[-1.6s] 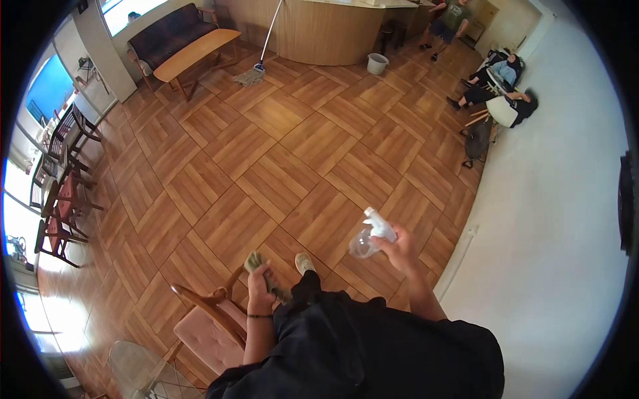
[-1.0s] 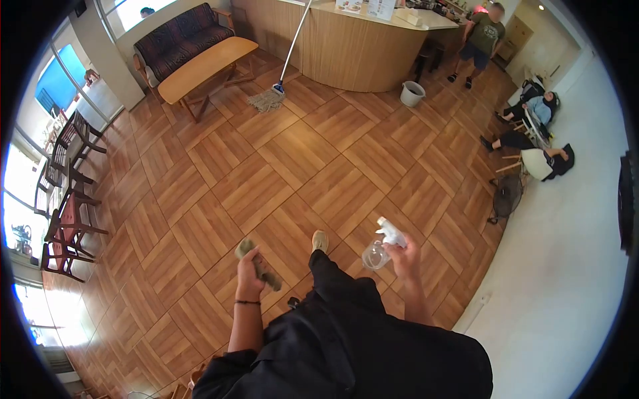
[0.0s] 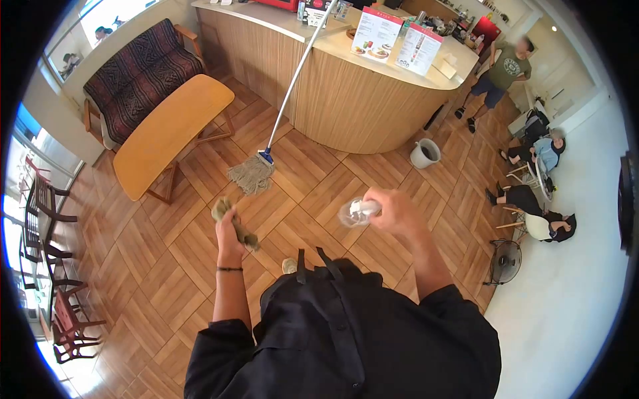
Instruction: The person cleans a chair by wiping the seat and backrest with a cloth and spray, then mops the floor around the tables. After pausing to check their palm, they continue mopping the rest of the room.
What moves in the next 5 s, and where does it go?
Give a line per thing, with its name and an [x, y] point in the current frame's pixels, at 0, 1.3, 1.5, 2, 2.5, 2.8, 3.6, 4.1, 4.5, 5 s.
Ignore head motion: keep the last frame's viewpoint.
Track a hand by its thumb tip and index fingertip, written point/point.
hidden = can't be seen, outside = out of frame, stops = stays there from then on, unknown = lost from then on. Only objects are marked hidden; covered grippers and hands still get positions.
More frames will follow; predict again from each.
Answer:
clear spray bottle with white nozzle: [356, 212] [324, 38] [324, 38] [324, 38] [324, 38] [324, 38] [324, 38] [324, 38] [324, 38] hidden
olive green cloth: [233, 222] [272, 101] [277, 88] [334, 58] [333, 52] [333, 52] [333, 52] [333, 52] [333, 52] hidden
string mop with silver and blue handle: [296, 78] [296, 78] [296, 78] [296, 78] [296, 78] [292, 17] [206, 115] [146, 150] [105, 208] [79, 293]
left hand: [232, 207]/[233, 211] [278, 73]/[278, 76] [286, 62]/[285, 65] [333, 34]/[325, 39] [273, 77]/[270, 86] [252, 89]/[249, 99] [142, 105]/[136, 109] [84, 167]/[93, 182] [33, 295]/[44, 305] unknown
right hand: [371, 214]/[369, 203] [330, 20]/[327, 19] [332, 21]/[327, 18] [332, 40]/[330, 39] outside outside [225, 157]/[225, 152] [176, 173]/[176, 170] [140, 242]/[138, 241] [122, 299]/[120, 300]

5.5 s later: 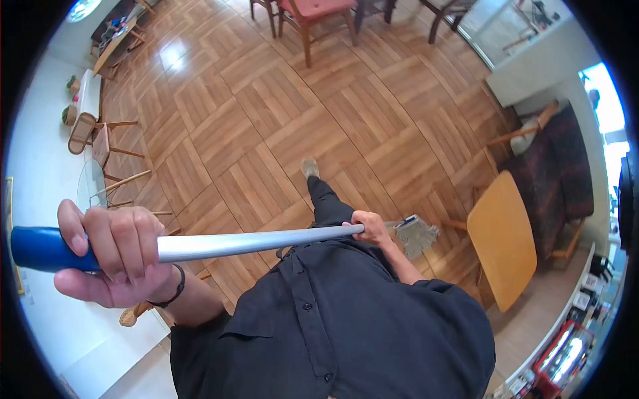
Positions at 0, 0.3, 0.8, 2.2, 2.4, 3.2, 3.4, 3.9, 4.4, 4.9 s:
string mop with silver and blue handle: [361, 228] [276, 125] [191, 54] hidden outside outside outside outside outside outside
right hand: [345, 226]/[358, 226] [269, 136]/[270, 130] [177, 63]/[180, 58] unknown

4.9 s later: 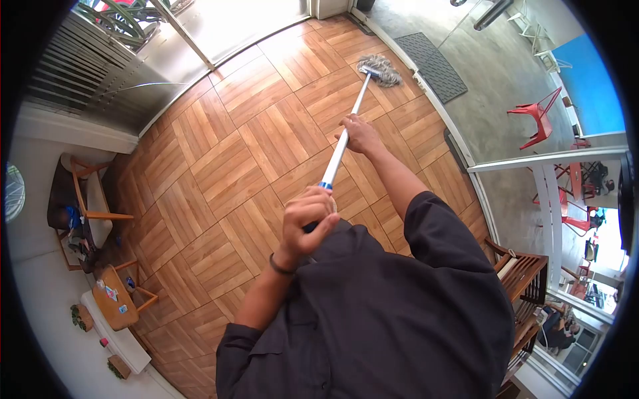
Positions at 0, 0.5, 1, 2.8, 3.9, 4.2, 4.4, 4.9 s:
string mop with silver and blue handle: [352, 118] [249, 117] [166, 155] [127, 59] [121, 61] [123, 58] [149, 26] [161, 22]
left hand: [336, 224]/[322, 230] [97, 262]/[105, 269] [44, 288]/[54, 288] [41, 104]/[46, 106] unknown
right hand: [338, 136]/[343, 125] [229, 154]/[234, 153] [180, 191]/[180, 187] [150, 88]/[150, 86] [107, 93]/[110, 89] [115, 93]/[119, 89] [164, 50]/[165, 51] [178, 44]/[184, 35]

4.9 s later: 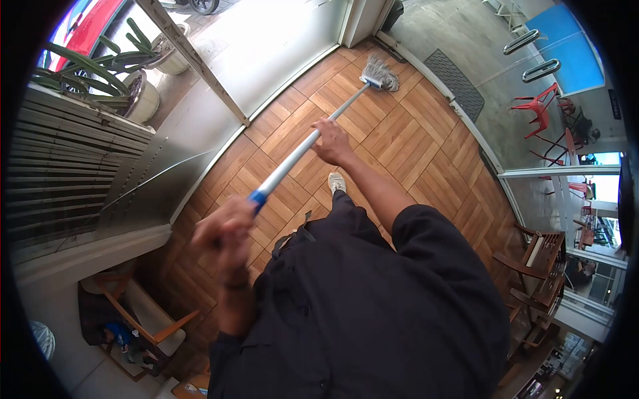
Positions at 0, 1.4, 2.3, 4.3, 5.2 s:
string mop with silver and blue handle: [329, 122] [353, 31] [191, 141] [253, 245] [326, 286]
left hand: [230, 222]/[240, 232] [344, 57]/[327, 57] unknown
right hand: [309, 141]/[316, 124] [338, 62]/[343, 54] [198, 189]/[213, 184] [261, 284]/[259, 281] [317, 246]/[329, 242]

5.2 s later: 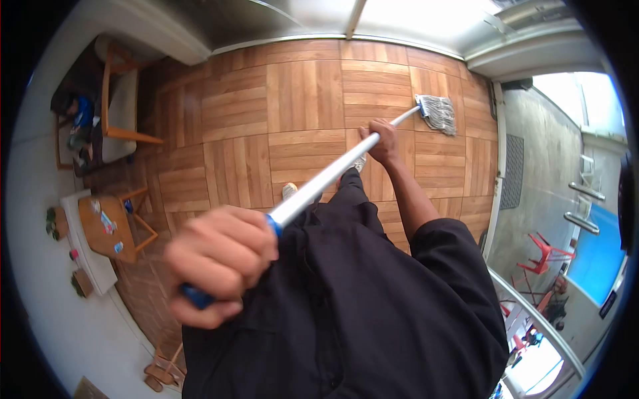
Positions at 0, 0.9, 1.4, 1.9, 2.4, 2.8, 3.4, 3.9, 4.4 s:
string mop with silver and blue handle: [383, 130] [180, 255] [345, 279] [434, 276] [259, 327] [185, 336] [222, 335] [403, 323] [418, 335]
left hand: [235, 308]/[223, 290] outside outside [354, 385]/[349, 379] outside outside outside outside outside
right hand: [361, 129]/[373, 135] [190, 262]/[192, 258] [296, 262]/[296, 258] [409, 234]/[416, 238] [270, 270]/[277, 276] [196, 316]/[196, 314] [224, 332]/[225, 328] [367, 285]/[372, 283] [409, 284]/[412, 288]

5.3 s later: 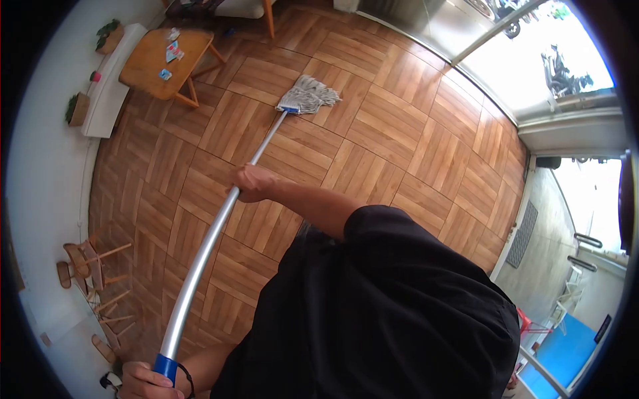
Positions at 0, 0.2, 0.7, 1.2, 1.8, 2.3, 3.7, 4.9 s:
string mop with silver and blue handle: [255, 161] [263, 192] [440, 242] [480, 295] [372, 297] [195, 277] [394, 374] [183, 361]
left hand: outside outside outside [471, 344]/[458, 339] outside/[233, 391] outside outside outside
right hand: [233, 193]/[237, 188] [246, 216]/[248, 212] [385, 227]/[392, 226] [454, 273]/[459, 278] [363, 256]/[368, 262] [205, 262]/[205, 260] [385, 334]/[386, 336] [191, 339]/[190, 338]

